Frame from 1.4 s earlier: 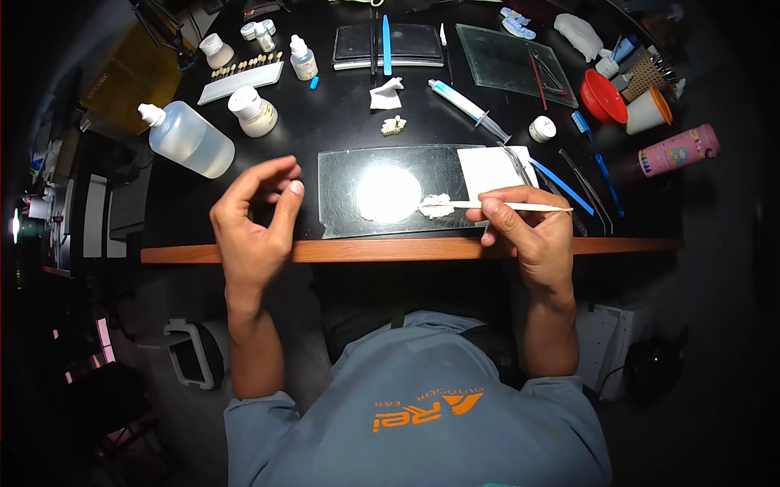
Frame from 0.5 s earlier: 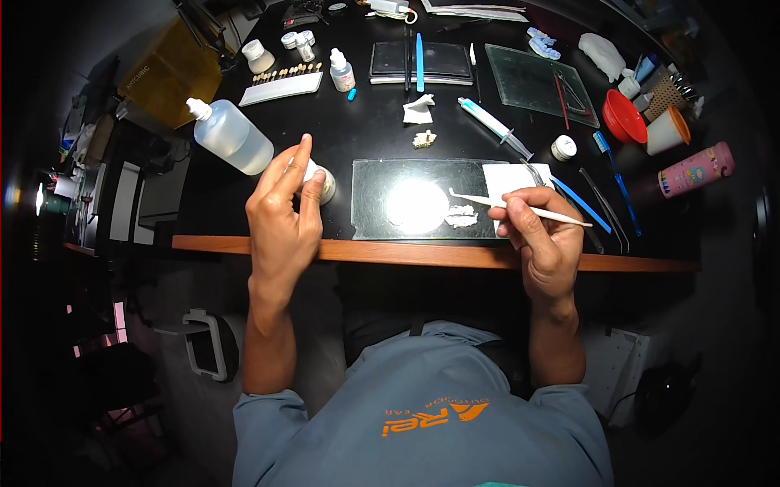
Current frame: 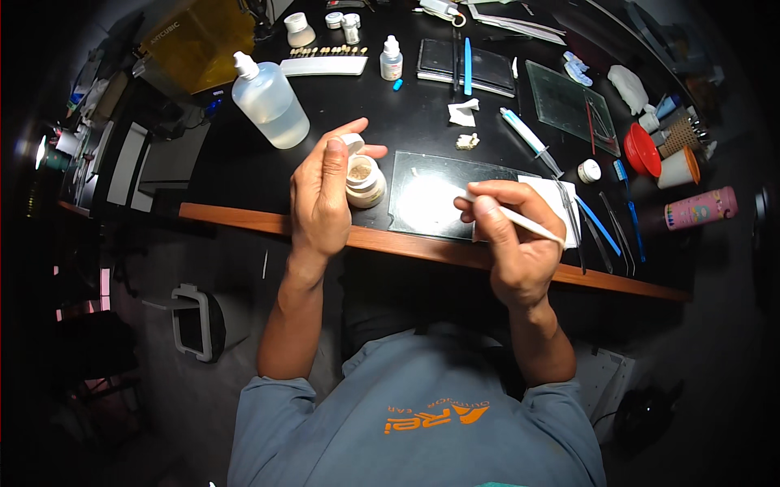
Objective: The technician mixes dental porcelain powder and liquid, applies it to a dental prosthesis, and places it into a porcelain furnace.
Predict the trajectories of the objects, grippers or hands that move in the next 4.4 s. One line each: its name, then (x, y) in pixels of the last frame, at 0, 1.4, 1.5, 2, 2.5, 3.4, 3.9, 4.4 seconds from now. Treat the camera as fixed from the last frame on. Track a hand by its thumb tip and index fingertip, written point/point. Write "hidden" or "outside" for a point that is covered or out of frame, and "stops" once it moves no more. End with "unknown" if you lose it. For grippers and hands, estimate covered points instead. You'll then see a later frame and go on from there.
white plastic spatula: (502, 213) (453, 169) (455, 171) (453, 174) (472, 192) (547, 225) (515, 205) (454, 210)
white jar lid: (351, 142) (363, 153) (363, 153) (362, 153) (367, 155) (358, 159) stops
left hand: (330, 136)/(361, 124) (352, 154)/(370, 134) (352, 155)/(370, 134) (353, 156)/(369, 134) (356, 158)/(370, 134) (348, 161)/(365, 134) (346, 155)/(366, 137) (344, 155)/(364, 137)
right hand: (479, 201)/(471, 188) (428, 162)/(426, 163) (432, 166)/(428, 167) (425, 170)/(423, 172) (447, 183)/(439, 189) (536, 215)/(531, 219) (513, 201)/(499, 196) (428, 206)/(424, 191)

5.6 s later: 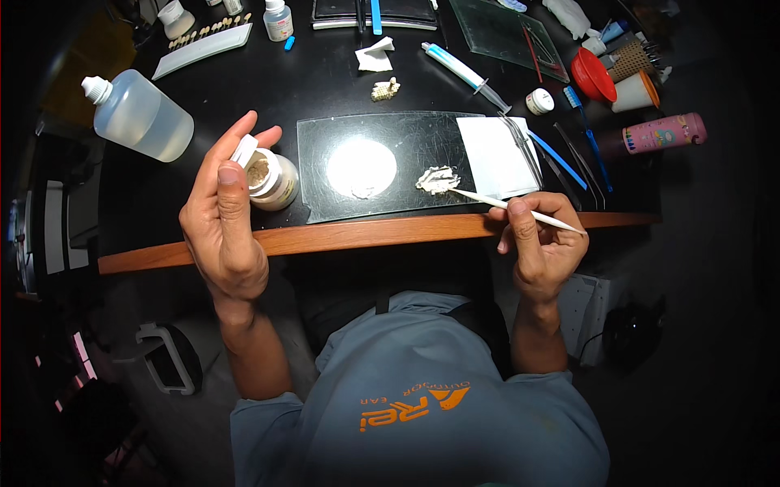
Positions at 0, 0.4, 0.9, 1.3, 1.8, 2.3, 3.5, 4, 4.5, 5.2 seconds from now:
white plastic spatula: (517, 208) (502, 214) (511, 201) (400, 217) (355, 226) (355, 224) (510, 174) (517, 182) (516, 204) (487, 217)
right hand: (514, 201)/(515, 204) (497, 209)/(500, 209) (510, 197)/(507, 194) (381, 229)/(388, 206) (347, 240)/(339, 224) (348, 236)/(343, 220) (519, 163)/(504, 167) (523, 174)/(511, 175) (519, 199)/(510, 197) (488, 217)/(483, 209)

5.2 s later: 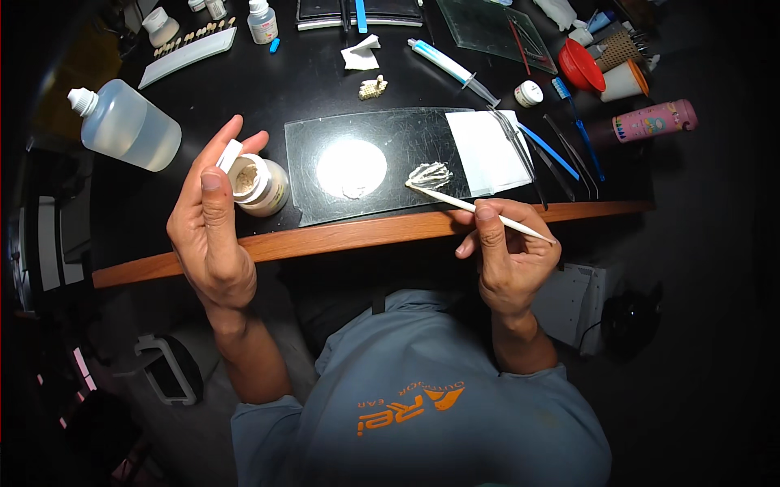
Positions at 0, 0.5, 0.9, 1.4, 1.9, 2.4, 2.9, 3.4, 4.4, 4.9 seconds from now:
white plastic spatula: (481, 212) (431, 207) (317, 238) (328, 246) (471, 234) (429, 239) (457, 215) (358, 222) (364, 223) (519, 157)
right hand: (482, 212)/(476, 204) (443, 225)/(431, 197) (324, 264)/(313, 245) (341, 269)/(326, 251) (457, 242)/(461, 226) (426, 247)/(427, 233) (452, 222)/(451, 204) (351, 232)/(345, 202) (373, 220)/(359, 201) (538, 142)/(514, 150)

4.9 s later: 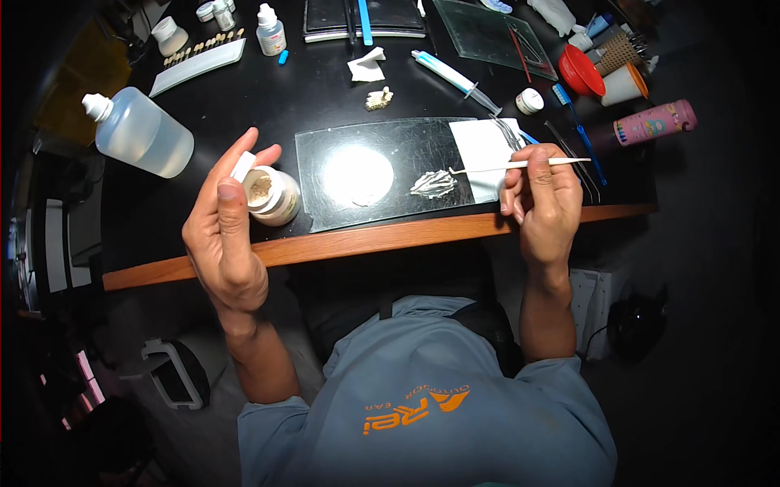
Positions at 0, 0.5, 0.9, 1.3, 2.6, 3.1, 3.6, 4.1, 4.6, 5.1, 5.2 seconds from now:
white plastic spatula: (522, 164) (523, 181) (514, 189) (510, 176) (438, 157) (375, 177) (377, 192) (373, 192) (375, 207) (393, 188) (395, 185)
right hand: (540, 149)/(517, 158) (535, 169)/(515, 177) (526, 177)/(505, 182) (519, 162)/(498, 171) (461, 142)/(429, 146) (373, 179)/(352, 166) (376, 198)/(359, 184) (368, 202)/(354, 183) (373, 217)/(359, 198) (393, 188)/(373, 178) (395, 179)/(373, 173)

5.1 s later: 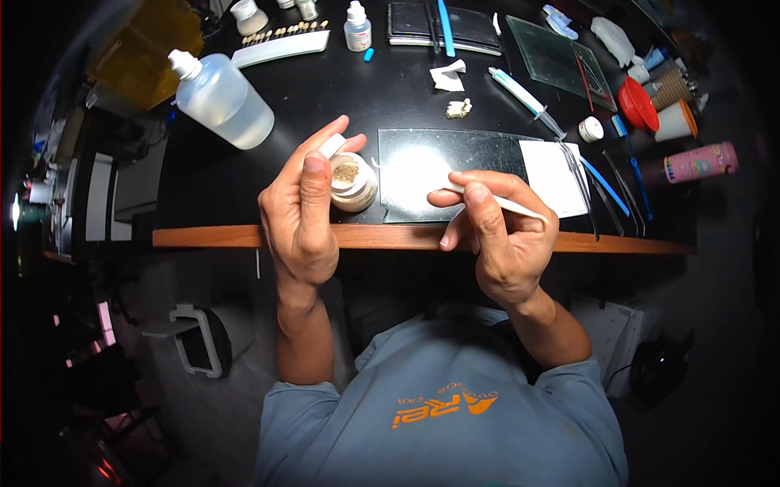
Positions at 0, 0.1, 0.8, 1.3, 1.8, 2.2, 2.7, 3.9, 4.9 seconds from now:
white plastic spatula: (467, 192) (469, 190) (465, 185) (421, 227) (407, 239) (512, 218) (467, 216) (574, 211) (524, 162)
white jar lid: (330, 146) (330, 146) (329, 147) (330, 147) (330, 145) (338, 160) (334, 149) (341, 169) (341, 169)
left hand: (313, 148)/(340, 123) (309, 148)/(338, 123) (307, 149)/(336, 123) (311, 148)/(338, 124) (311, 147)/(336, 121) (330, 163)/(338, 121) (312, 151)/(333, 119) (306, 176)/(290, 110) (445, 120)/(426, 95)
right hand: (467, 192)/(450, 180) (470, 184)/(450, 176) (462, 175)/(440, 173) (415, 240)/(418, 220) (408, 263)/(411, 245) (505, 242)/(513, 225) (462, 220)/(466, 206) (568, 207)/(577, 204) (536, 198)/(546, 184)

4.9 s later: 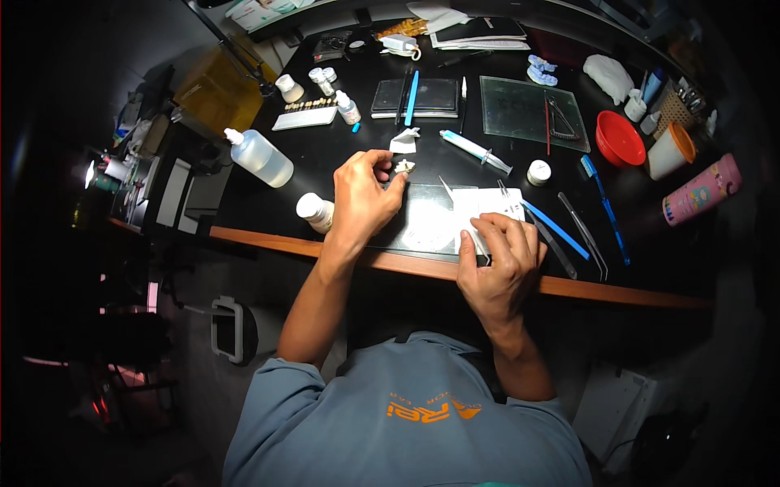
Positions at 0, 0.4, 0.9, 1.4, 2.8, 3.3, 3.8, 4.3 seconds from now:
small dental prosthesis: (403, 167) (401, 166) (360, 219) (258, 274) (283, 282) (290, 284) stops
left hand: (401, 175)/(389, 157) (400, 170)/(391, 161) (353, 228)/(343, 230) (261, 281)/(254, 278) (283, 291)/(275, 288) (290, 289)/(282, 290) (291, 294)/(285, 296) (293, 295)/(286, 296)
right hand: (468, 238)/(475, 224) (465, 254)/(471, 233) (491, 245)/(490, 238) (400, 287)/(383, 285) (409, 306)/(389, 306) (411, 309)/(391, 310) (412, 313)/(391, 314) (411, 316)/(391, 317)

